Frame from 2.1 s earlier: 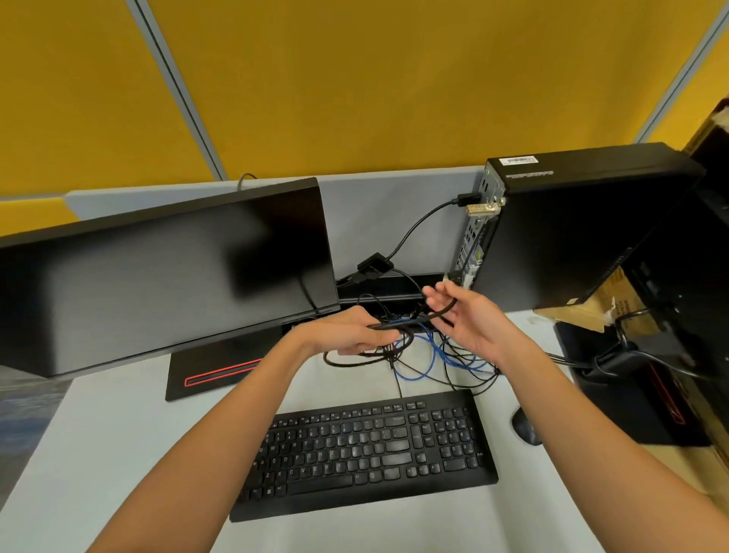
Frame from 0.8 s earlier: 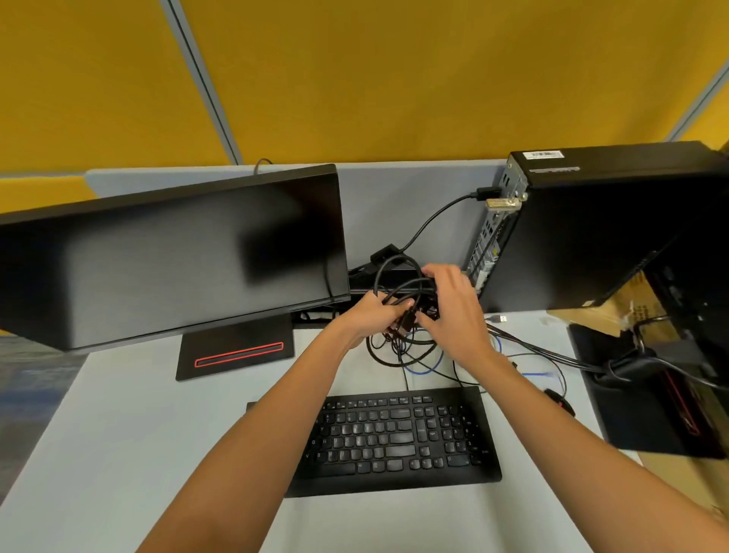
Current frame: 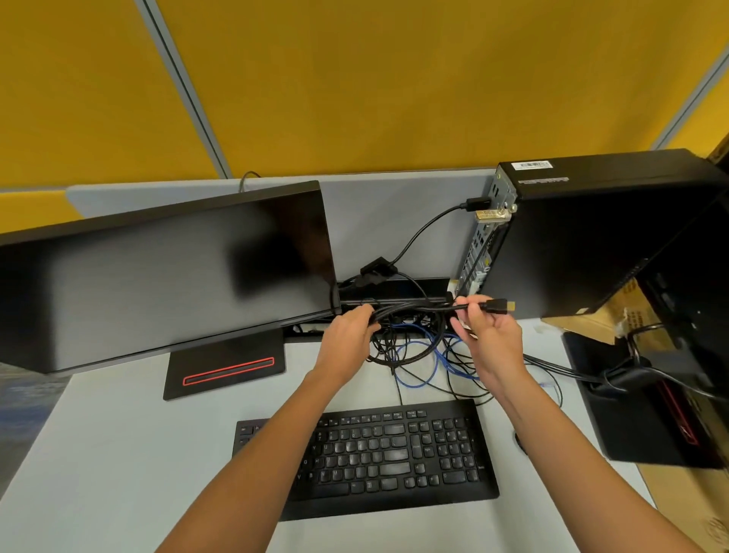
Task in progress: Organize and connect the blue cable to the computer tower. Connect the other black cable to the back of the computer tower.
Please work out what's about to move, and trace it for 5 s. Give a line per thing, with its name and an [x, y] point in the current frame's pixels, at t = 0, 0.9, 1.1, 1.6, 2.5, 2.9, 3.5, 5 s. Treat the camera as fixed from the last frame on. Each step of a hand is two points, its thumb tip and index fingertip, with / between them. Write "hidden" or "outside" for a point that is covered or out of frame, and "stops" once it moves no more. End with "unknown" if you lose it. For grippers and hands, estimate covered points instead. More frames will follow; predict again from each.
thick black video cable: [408, 319] [423, 263] [435, 253] [418, 272] [412, 299] [406, 301] [413, 315] [405, 264]
left hand: [377, 321]/[373, 322] [419, 251]/[417, 240] [435, 219]/[432, 212] [398, 265]/[413, 251] [383, 313]/[387, 300] [381, 311]/[382, 311] [361, 333]/[379, 309] [472, 187]/[485, 187]
right hand: [468, 307]/[461, 300] [439, 233]/[421, 241] [458, 210]/[439, 216] [427, 233]/[421, 241] [450, 281]/[438, 279] [450, 285]/[440, 283] [461, 289]/[465, 285] [533, 155]/[500, 154]

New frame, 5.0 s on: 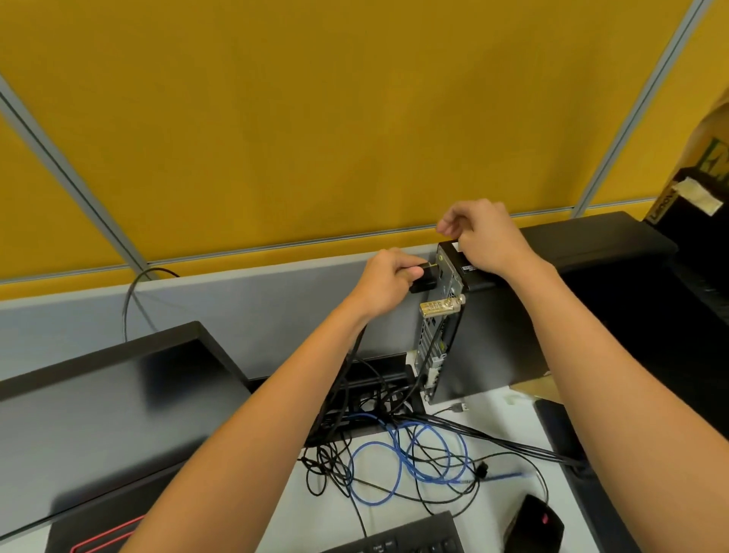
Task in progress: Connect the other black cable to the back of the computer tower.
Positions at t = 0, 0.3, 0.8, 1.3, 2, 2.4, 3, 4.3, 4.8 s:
thick black video cable: [349, 365] [351, 364] [359, 378] [362, 381] [356, 378] [348, 388] [352, 374] [345, 386] [343, 376]
left hand: [414, 268]/[428, 266] [417, 271]/[426, 265] [419, 271]/[427, 267] [436, 268]/[438, 269] [426, 270]/[430, 266] [438, 275]/[435, 268] [437, 287]/[433, 269] [421, 274]/[421, 271] [417, 283]/[422, 276]
right hand: [474, 232]/[439, 231] [473, 230]/[444, 233] [468, 230]/[441, 235] [467, 233]/[440, 239] [468, 232]/[441, 241] [463, 233]/[440, 241] [459, 234]/[435, 244] stops

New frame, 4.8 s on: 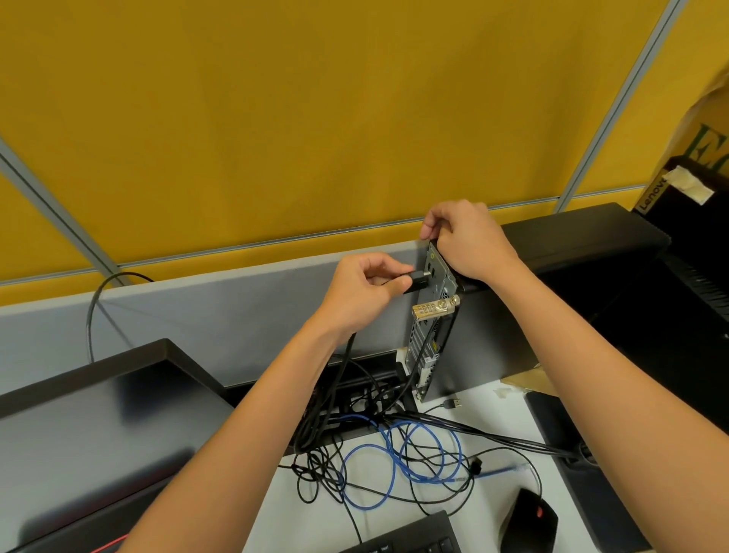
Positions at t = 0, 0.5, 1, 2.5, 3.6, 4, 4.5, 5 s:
thick black video cable: [334, 382] [336, 387] [335, 397] [340, 382] [349, 395] [347, 392] [353, 393] [341, 394]
left hand: [408, 281]/[413, 274] [395, 290]/[403, 282] [417, 274]/[418, 270] [428, 283]/[425, 269] [416, 284]/[404, 281] [412, 281]/[402, 276] [411, 281]/[405, 277] [417, 278]/[400, 272]

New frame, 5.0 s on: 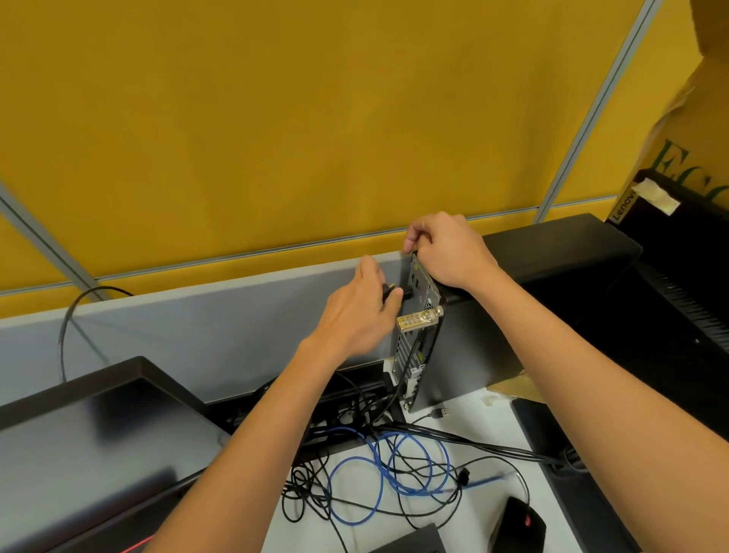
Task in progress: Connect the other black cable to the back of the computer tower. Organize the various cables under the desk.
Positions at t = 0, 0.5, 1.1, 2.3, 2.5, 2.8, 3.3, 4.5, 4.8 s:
thick black video cable: [325, 408] [316, 409] [323, 403] [311, 386] [315, 397] [325, 403] [335, 398] [302, 410] [304, 415]
left hand: [400, 288]/[384, 283] [385, 280]/[391, 275] [395, 288]/[398, 275] [363, 275]/[378, 275] [379, 275]/[394, 278] [392, 270]/[398, 277] [396, 276]/[397, 277] [300, 450]/[274, 432] [299, 450]/[278, 446]
right hand: [429, 236]/[408, 250] [429, 236]/[408, 250] [430, 236]/[408, 251] [411, 234]/[413, 234] [415, 229]/[412, 243] [418, 226]/[413, 242] [417, 227]/[411, 242] [336, 399]/[313, 389] [321, 387]/[327, 378]

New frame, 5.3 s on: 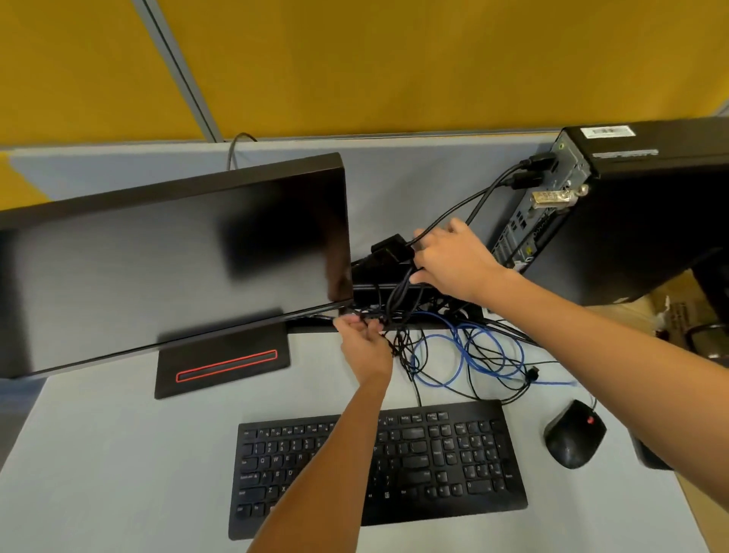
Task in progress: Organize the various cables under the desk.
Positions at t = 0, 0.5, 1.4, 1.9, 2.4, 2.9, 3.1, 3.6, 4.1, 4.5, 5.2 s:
thick black video cable: [398, 294] [389, 286] [391, 285] [392, 281] [403, 271] [404, 262] [403, 259] [416, 261] [406, 272] [416, 272] [426, 287]
left hand: [368, 330]/[364, 322] [399, 308]/[402, 310] [381, 304]/[354, 301] [387, 299]/[374, 289] [388, 284]/[390, 283] [379, 284]/[387, 264] [391, 266]/[389, 257] [384, 285]/[400, 257] [368, 311]/[384, 265] [385, 289]/[399, 273] [415, 306]/[417, 295]
right hand: [408, 273]/[421, 261] [401, 266]/[414, 266] [441, 279]/[444, 275] [402, 271]/[406, 251] [408, 269]/[401, 251] [419, 261]/[409, 264] [409, 258]/[390, 247] [419, 256]/[408, 258] [427, 254]/[416, 252] [429, 258]/[419, 258] [433, 291]/[431, 278]

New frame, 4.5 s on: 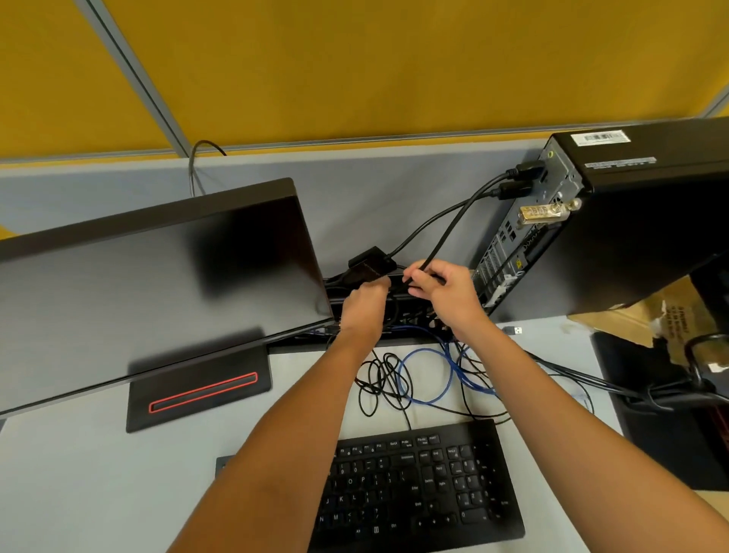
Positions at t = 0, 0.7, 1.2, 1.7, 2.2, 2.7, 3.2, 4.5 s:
thick black video cable: [401, 287] [414, 299] [420, 300] [436, 290] [393, 304] [390, 307] stops
left hand: [369, 305]/[384, 287] [403, 320]/[405, 308] [412, 316]/[404, 314] [401, 327]/[409, 330] [335, 313]/[342, 301] [374, 335]/[380, 298] [383, 308]/[375, 307] [360, 317]/[352, 319]
right hand: [414, 274]/[402, 274] [420, 304]/[418, 290] [435, 297]/[431, 285] [429, 317]/[414, 290] [413, 290]/[418, 284] [418, 293]/[411, 296] [404, 328]/[393, 317] [421, 290]/[416, 293]

